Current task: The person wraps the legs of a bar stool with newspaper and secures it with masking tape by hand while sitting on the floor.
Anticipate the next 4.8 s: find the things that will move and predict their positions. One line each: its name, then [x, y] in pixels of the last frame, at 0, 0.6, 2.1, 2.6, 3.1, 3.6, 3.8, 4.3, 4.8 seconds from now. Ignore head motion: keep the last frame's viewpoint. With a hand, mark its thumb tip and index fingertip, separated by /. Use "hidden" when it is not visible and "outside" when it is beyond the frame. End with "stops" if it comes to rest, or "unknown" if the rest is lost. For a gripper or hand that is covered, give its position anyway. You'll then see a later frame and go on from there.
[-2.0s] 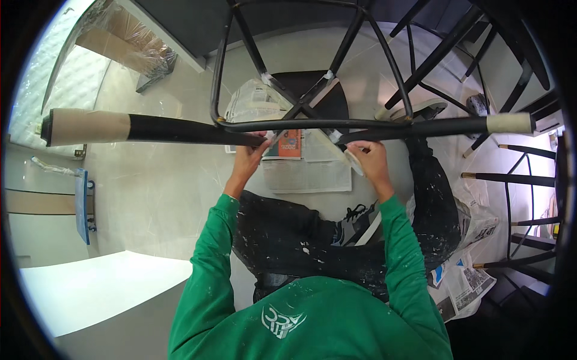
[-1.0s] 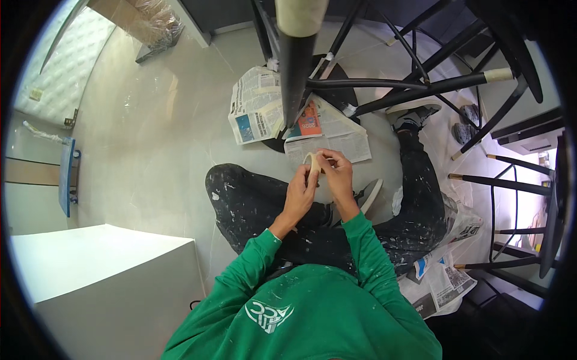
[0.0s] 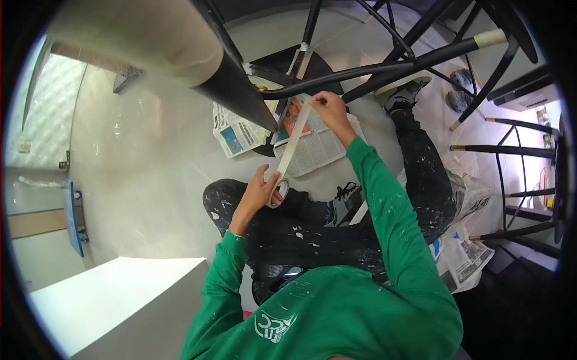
roll of masking tape: [278, 193] [271, 177] [269, 173] [274, 170] [273, 169] [270, 172] stops
left hand: [278, 172]/[272, 170] [276, 155]/[277, 161] [273, 150]/[272, 157] [277, 145]/[277, 153] [276, 144]/[276, 152] [272, 147]/[272, 155] [272, 146]/[272, 154] [270, 149]/[269, 157] [270, 149]/[267, 159]
right hand: [309, 102]/[312, 101] [298, 96]/[299, 96] [298, 96]/[298, 96] [297, 97]/[297, 94] [296, 97]/[299, 96] [292, 143]/[290, 132] [293, 144]/[287, 135] stops

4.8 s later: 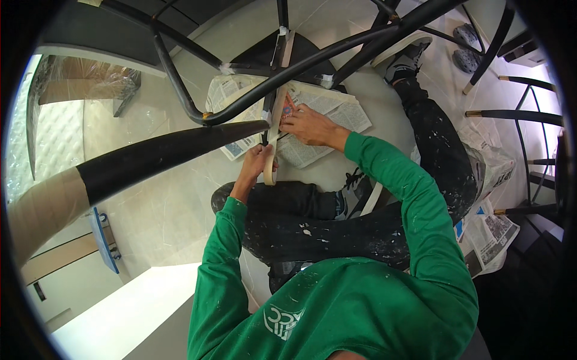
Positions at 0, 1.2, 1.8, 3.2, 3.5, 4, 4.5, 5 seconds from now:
roll of masking tape: [270, 169] [275, 164] [273, 165] hidden [257, 170] [275, 177] [302, 188] [395, 109]
left hand: [271, 144]/[270, 155] [273, 143]/[273, 152] [273, 141]/[273, 152] [277, 141]/[276, 144] [280, 144]/[278, 144] [285, 159]/[282, 157] [291, 163]/[269, 153] [322, 134]/[307, 109]
right hand: [294, 132]/[282, 127] [289, 111]/[285, 90] [286, 132]/[282, 110] [295, 143]/[275, 137] [293, 144]/[275, 136] [291, 146]/[273, 137] [305, 196]/[306, 170] [384, 120]/[384, 102]

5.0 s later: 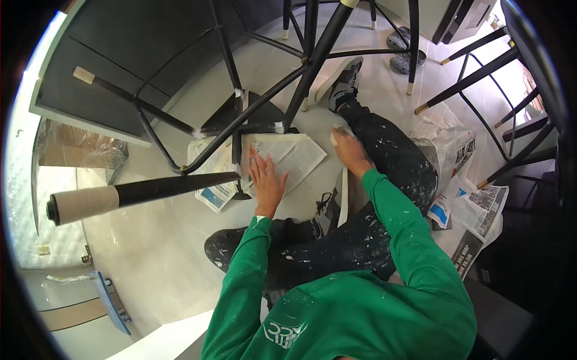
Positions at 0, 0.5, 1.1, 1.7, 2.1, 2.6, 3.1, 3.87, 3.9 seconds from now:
black bar stool with taped-on newspaper: [237, 128] [237, 128] [239, 125] [166, 190] [114, 174] [124, 96] [174, 40] [195, 20] [180, 23]
left hand: [285, 175]/[267, 157] [280, 191]/[267, 175] [232, 159]/[230, 165] [107, 170]/[104, 185] [85, 128]/[69, 126] [191, 83]/[188, 78] [251, 63]/[253, 65] [275, 111]/[242, 102] [227, 144]/[180, 152]
right hand: [336, 147]/[332, 132] [307, 151]/[297, 141] [299, 82]/[306, 74] [233, 148]/[244, 134] [208, 185]/[211, 183] [205, 175]/[200, 178] [195, 171]/[182, 173] [315, 79]/[327, 74] [307, 80]/[320, 75]

